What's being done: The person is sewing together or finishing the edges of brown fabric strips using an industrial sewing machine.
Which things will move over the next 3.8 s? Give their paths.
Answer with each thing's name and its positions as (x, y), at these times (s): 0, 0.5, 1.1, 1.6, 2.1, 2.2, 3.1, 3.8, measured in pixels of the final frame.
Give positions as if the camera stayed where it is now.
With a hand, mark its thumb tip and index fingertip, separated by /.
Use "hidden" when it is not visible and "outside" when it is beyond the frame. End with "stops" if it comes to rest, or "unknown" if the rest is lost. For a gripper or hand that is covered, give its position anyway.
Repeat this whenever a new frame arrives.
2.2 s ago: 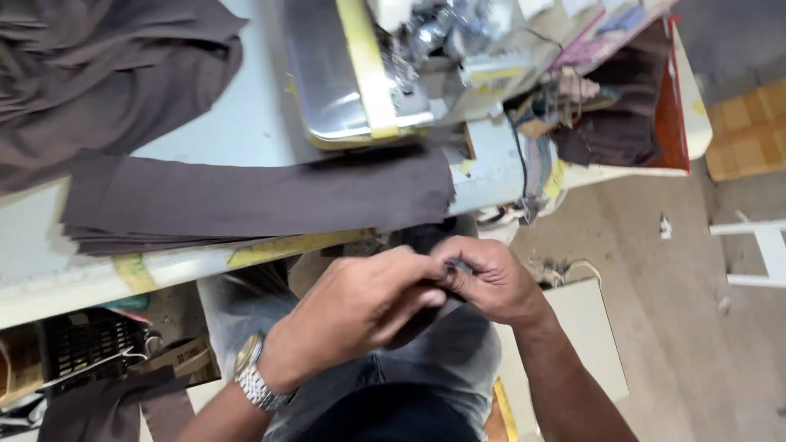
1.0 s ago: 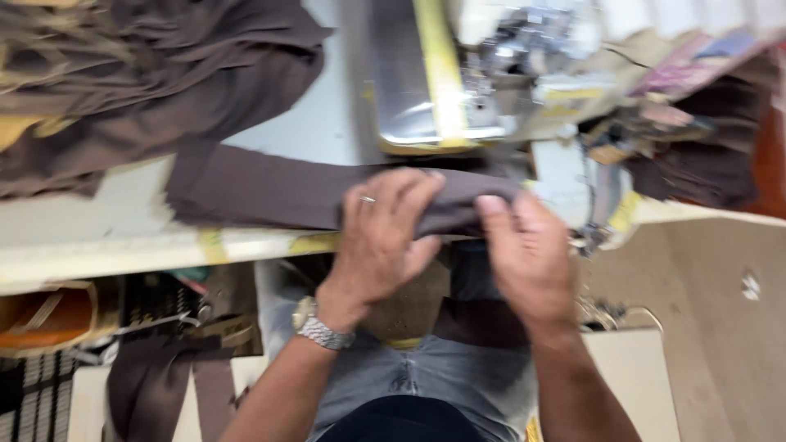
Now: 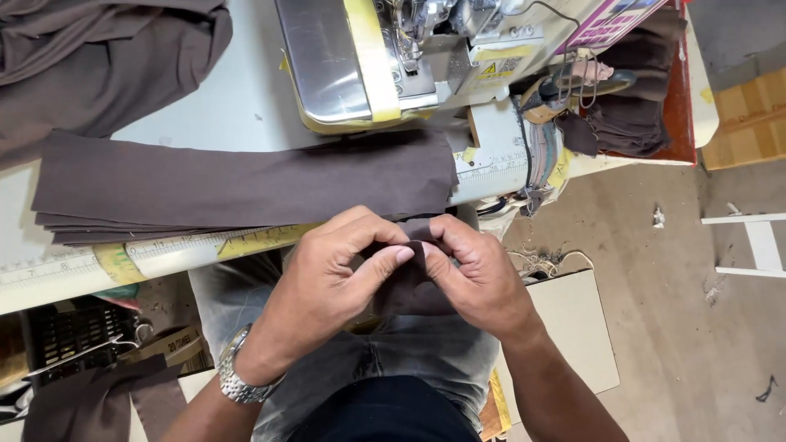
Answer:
brown fabric strip: (403, 270) (396, 268) (366, 273) (390, 121) (405, 111) (397, 106) (450, 232) (439, 298)
left hand: (405, 250)/(405, 255) (401, 249)/(408, 242) (356, 214)/(353, 211) (399, 70)/(387, 65) (405, 95)/(393, 94) (392, 101)/(392, 91) (436, 238)/(429, 238) (426, 186)/(426, 182)
right hand: (422, 246)/(411, 248) (411, 256)/(411, 267) (401, 243)/(382, 239) (428, 124)/(439, 115) (427, 130)/(412, 109) (427, 127)/(410, 102) (458, 253)/(434, 176) (500, 246)/(498, 228)

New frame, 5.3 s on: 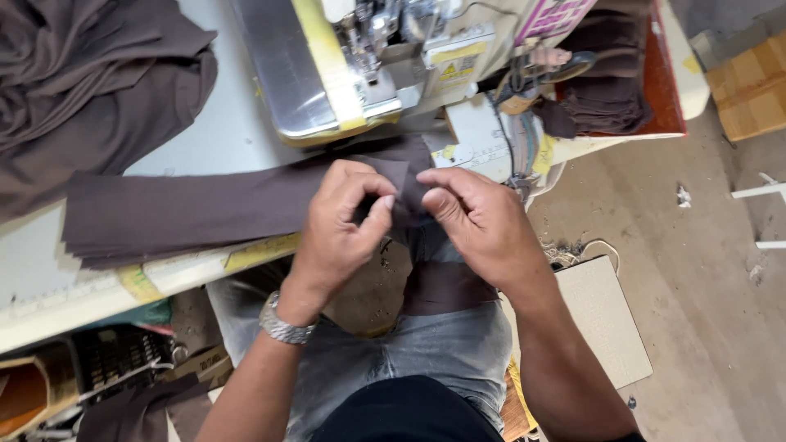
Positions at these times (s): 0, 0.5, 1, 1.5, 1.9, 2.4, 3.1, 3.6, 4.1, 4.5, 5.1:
brown fabric strip: (252, 205) (265, 179) (393, 255) (376, 266) (376, 240) (369, 194) (337, 87) outside (427, 285) (434, 295) (434, 295)
brown fabric strip: hidden hidden (277, 201) (277, 201) (277, 201) (277, 201) (277, 201) (277, 201) (277, 201) (277, 201) (331, 187)
left hand: (386, 199)/(394, 192) outside (386, 238)/(389, 245) (389, 243)/(380, 228) (358, 218)/(342, 217) (358, 160)/(366, 152) (339, 37)/(301, 56) outside (407, 299)/(404, 274) (424, 204)/(423, 189) (318, 213)/(319, 161)
right hand: (429, 184)/(415, 177) (449, 129)/(443, 132) (407, 230)/(406, 235) (397, 246)/(384, 238) (401, 279)/(388, 227) (404, 180)/(402, 175) (396, 122)/(376, 99) (405, 165)/(399, 127) (464, 257)/(464, 259) (495, 252)/(500, 235) (414, 169)/(419, 197)

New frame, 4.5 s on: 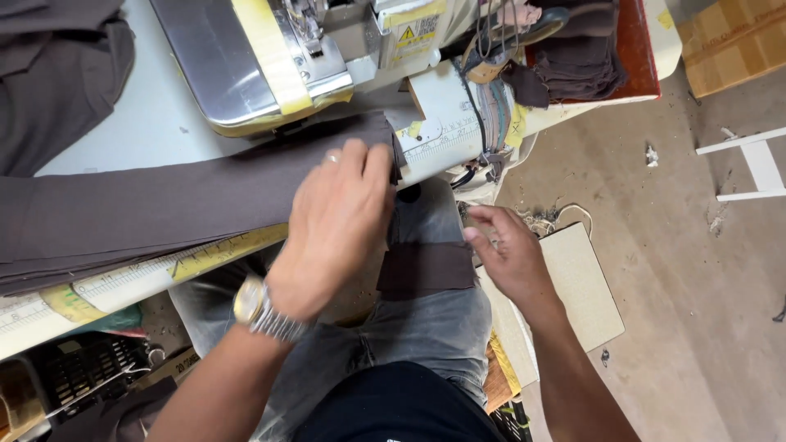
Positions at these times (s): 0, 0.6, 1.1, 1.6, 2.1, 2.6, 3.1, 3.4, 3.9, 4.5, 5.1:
brown fabric strip: (196, 206) (271, 181) (191, 271) (340, 255) (344, 246) (303, 98) (261, 31) (312, 133) (378, 262) (418, 274) (418, 274)
brown fabric strip: hidden hidden hidden (155, 216) (155, 216) (155, 216) (155, 216) (155, 216) (155, 216) (184, 194) (180, 199)
left hand: (386, 190)/(382, 173) (266, 209)/(257, 151) (9, 287)/(73, 277) (348, 228)/(335, 239) (344, 234)/(336, 223) (285, 57)/(279, 56) outside outside (382, 282)/(383, 242) (374, 168)/(370, 157) (369, 164)/(367, 162)
right hand: (466, 232)/(471, 214) (367, 154)/(376, 185) (364, 195)/(365, 202) (365, 227)/(347, 218) (358, 237)/(344, 230) (339, 101)/(352, 87) (330, 62)/(355, 83) (336, 73)/(355, 92) (402, 249)/(403, 241) (447, 214)/(449, 191) (429, 154)/(414, 149)

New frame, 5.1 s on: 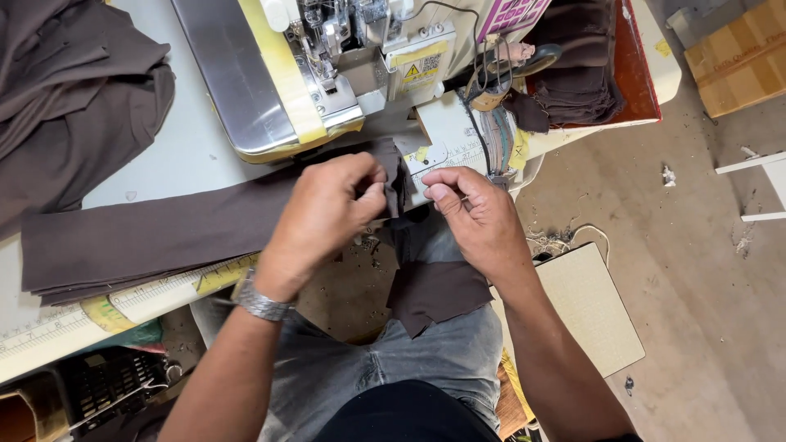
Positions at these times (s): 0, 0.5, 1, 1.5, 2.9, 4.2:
brown fabric strip: (215, 227) (192, 233) (194, 225) (299, 275) (332, 253) (346, 197)
left hand: (381, 192)/(379, 191) (356, 198)/(364, 187) outside (337, 252)/(341, 243) (322, 201)/(323, 182) (322, 185)/(342, 179)
right hand: (436, 183)/(422, 179) (384, 193)/(383, 180) (416, 149)/(408, 138) (362, 238)/(357, 241) (375, 203)/(373, 200) (395, 226)/(408, 163)

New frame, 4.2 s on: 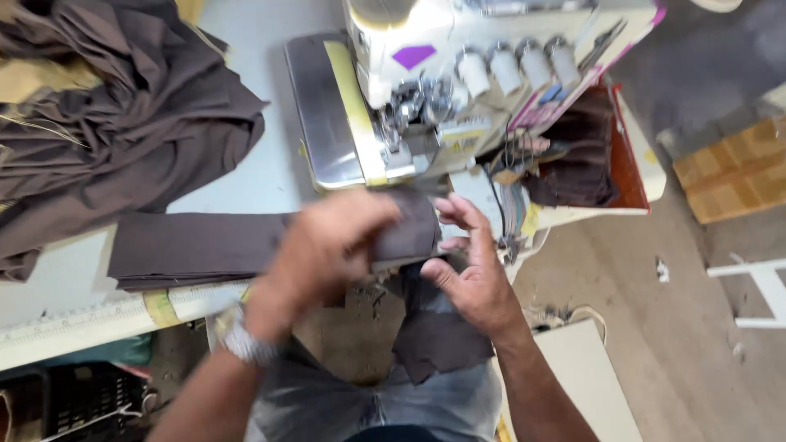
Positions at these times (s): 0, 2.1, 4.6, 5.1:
brown fabric strip: (399, 227) (439, 342) stops
left hand: (378, 217)/(394, 215) (404, 244)/(406, 251) unknown
right hand: (427, 260)/(443, 211) (446, 221)/(443, 208) unknown

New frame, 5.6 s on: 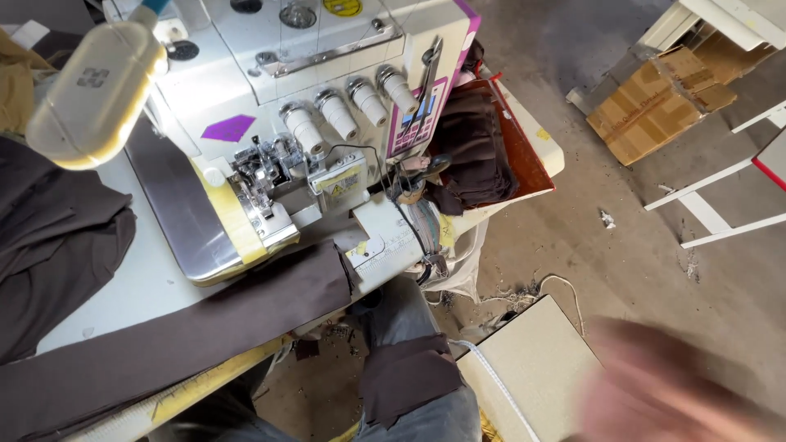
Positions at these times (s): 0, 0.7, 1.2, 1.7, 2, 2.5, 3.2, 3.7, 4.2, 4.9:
brown fabric strip: (184, 346) (173, 345) (247, 305) (305, 377) (334, 365) (326, 372) (311, 363) (281, 252) (258, 243) (207, 136)
left hand: (228, 397)/(239, 369) (322, 284)/(323, 282) (95, 394)/(93, 329) (255, 390)/(244, 371) (304, 359)/(311, 358) (310, 357)/(304, 345) (266, 348)/(263, 347) (271, 230)/(260, 227) (249, 206)/(232, 204) (191, 153)/(197, 166)

